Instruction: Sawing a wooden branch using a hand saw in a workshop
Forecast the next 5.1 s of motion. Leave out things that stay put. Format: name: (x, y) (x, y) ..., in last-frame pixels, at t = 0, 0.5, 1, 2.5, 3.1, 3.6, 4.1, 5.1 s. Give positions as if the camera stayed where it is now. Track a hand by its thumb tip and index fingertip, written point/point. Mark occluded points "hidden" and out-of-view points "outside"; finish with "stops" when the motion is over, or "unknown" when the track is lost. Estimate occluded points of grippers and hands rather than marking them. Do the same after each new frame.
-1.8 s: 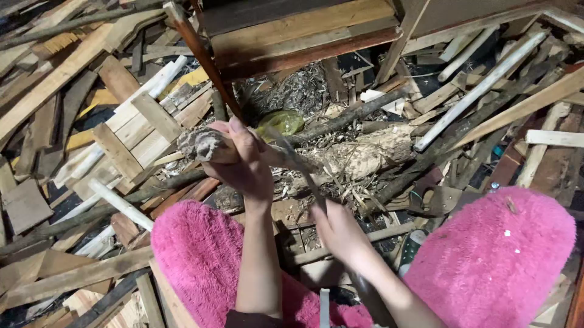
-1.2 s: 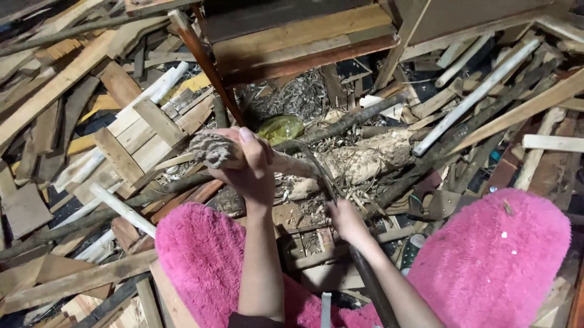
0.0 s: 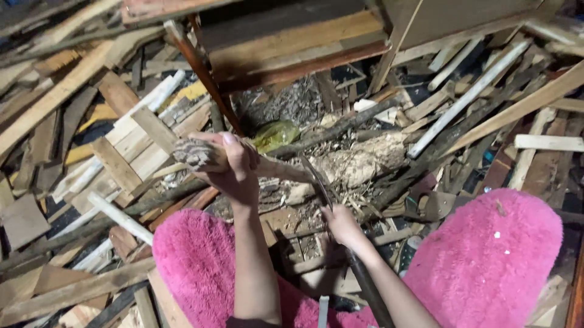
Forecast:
pale debarked wooden branch: (251, 164) (249, 162) (256, 165) (262, 165) (262, 160) (252, 152) (251, 162) (266, 180)
curved machete with long dark handle: (339, 223) (340, 220) (326, 219) (329, 220) (335, 218) (339, 214) (327, 218) (334, 227)
left hand: (223, 130)/(247, 159) (219, 128)/(225, 132) (236, 149)/(191, 157) (255, 144)/(263, 146) (250, 133)/(253, 141) (241, 127)/(247, 124) (257, 140)/(228, 148) (269, 152)/(254, 159)
right hand: (327, 209)/(328, 225) (329, 216)/(324, 219) (313, 211)/(310, 230) (319, 212)/(317, 224) (324, 212)/(320, 216) (323, 204)/(327, 214) (318, 214)/(318, 233) (319, 217)/(319, 231)

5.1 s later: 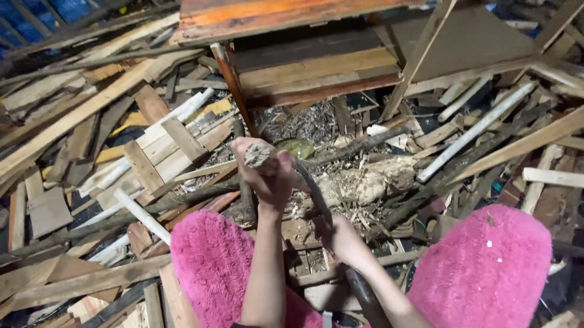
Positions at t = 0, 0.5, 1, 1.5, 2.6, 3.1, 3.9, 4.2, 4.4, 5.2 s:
pale debarked wooden branch: (278, 170) (270, 169) (266, 165) (262, 168) (265, 161) (262, 161) (266, 168) (260, 166) (258, 161) (251, 156)
left hand: (283, 146)/(269, 153) (272, 141)/(257, 147) (269, 140)/(260, 148) (256, 143)/(250, 139) (255, 138)/(235, 147) (260, 141)/(238, 144) (240, 136)/(218, 148) (234, 130)/(200, 139) (223, 126)/(190, 139) (228, 120)/(197, 134)
right hand: (320, 222)/(319, 237) (320, 219)/(320, 234) (312, 223)/(309, 242) (314, 225)/(304, 234) (319, 225)/(314, 238) (314, 229)/(313, 248) (315, 223)/(316, 241) stops

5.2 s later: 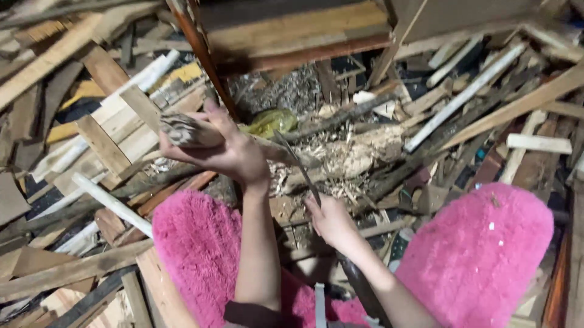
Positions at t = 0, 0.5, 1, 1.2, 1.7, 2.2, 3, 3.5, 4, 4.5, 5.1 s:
pale debarked wooden branch: (242, 144) (240, 147) (251, 128) (257, 130) (248, 119) (273, 99) (236, 114) (248, 112) (245, 112) (254, 108) (264, 106)
curved machete with long dark handle: (324, 211) (330, 215) (332, 214) (319, 212) (328, 207) (329, 210) (338, 211) (332, 206) (324, 207) (328, 208) (329, 210)
left hand: (210, 100)/(172, 121) (206, 104)/(169, 115) (268, 118)/(268, 128) (270, 112)/(269, 126) (268, 108)/(272, 122) (293, 95)/(285, 92) (254, 101)/(243, 106) (269, 103)/(265, 109) (266, 106)/(255, 109) (272, 99)/(273, 108) (279, 96)/(281, 108)
right hand: (311, 201)/(312, 221) (315, 201)/(315, 217) (317, 199)/(314, 211) (299, 192)/(299, 205) (315, 197)/(313, 208) (316, 197)/(315, 205) (322, 190)/(319, 204) (317, 190)/(317, 204) (309, 193)/(309, 207) (314, 191)/(313, 206) (312, 192)/(315, 209)

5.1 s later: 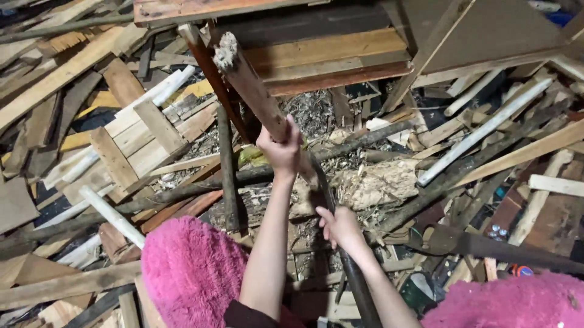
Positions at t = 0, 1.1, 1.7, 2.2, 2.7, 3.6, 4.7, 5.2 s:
pale debarked wooden branch: (274, 123) (269, 130) (269, 118) (274, 124) (280, 127) (274, 129) (273, 136) (278, 128)
curved machete with long dark handle: (338, 230) (351, 233) (340, 225) (339, 228) (337, 226) (340, 231) (338, 224) (338, 218)
left hand: (291, 112)/(292, 125) (269, 131)/(270, 119) (293, 112)/(292, 119) (291, 117)/(296, 130) (291, 114)/(292, 130) (287, 115)/(294, 129) (291, 124)/(295, 135) (298, 121)/(299, 136)
right hand: (321, 210)/(323, 227) (341, 214)/(339, 213) (325, 211)/(324, 214) (329, 215)/(327, 218) (328, 212)/(327, 210) (329, 210)/(329, 210) (332, 211)/(331, 210) (329, 212)/(329, 205)

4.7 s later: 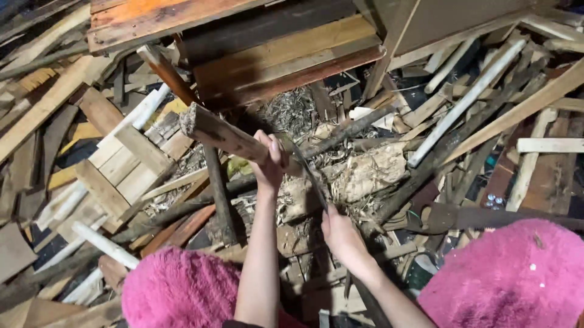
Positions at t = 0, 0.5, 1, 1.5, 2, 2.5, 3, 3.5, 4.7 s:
curved machete with long dark handle: (334, 228) (334, 221) (335, 223) (337, 226) (338, 227) (341, 228) (348, 230) (332, 235) (349, 233)
left hand: (269, 135)/(275, 145) (278, 129)/(282, 144) (295, 140)/(286, 150) (292, 142)/(294, 157) (282, 135)/(289, 153) (276, 135)/(284, 150) (259, 144)/(272, 153) (260, 154)/(276, 143) (267, 140)/(270, 158)
right hand: (326, 216)/(326, 213) (323, 217)/(323, 209) (327, 216)/(326, 216) (331, 219)/(330, 213) (327, 220)/(327, 211) (334, 217)/(334, 217) (336, 221)/(337, 224) (324, 228)/(322, 221) (340, 223)/(338, 225)

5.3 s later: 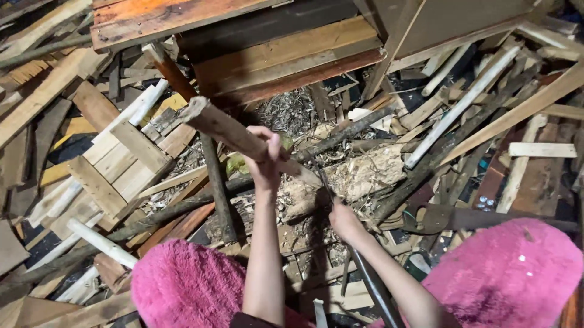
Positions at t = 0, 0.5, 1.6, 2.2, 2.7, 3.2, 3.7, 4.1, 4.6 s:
pale debarked wooden branch: (258, 149) (253, 154) (253, 157) (255, 151) (245, 146) (234, 157) (243, 167) (239, 160) (232, 165)
curved machete with long dark handle: (341, 224) (329, 230) (332, 234) (334, 229) (330, 225) (332, 228) (326, 237) (333, 231) (336, 233)
left hand: (283, 135)/(281, 140) (275, 144)/(273, 150) (266, 141)/(252, 127) (272, 142)/(249, 131) (265, 135)/(250, 129) (253, 142)/(256, 156) (257, 152)/(257, 164) (251, 146)/(255, 159) (241, 141)/(240, 153)
right hand: (332, 218)/(332, 212) (320, 226)/(317, 214) (323, 228)/(320, 222) (325, 225)/(323, 226) (320, 221)/(320, 217) (321, 214)/(319, 220) (318, 231)/(314, 224) (320, 221)/(319, 219) (326, 221)/(326, 226)

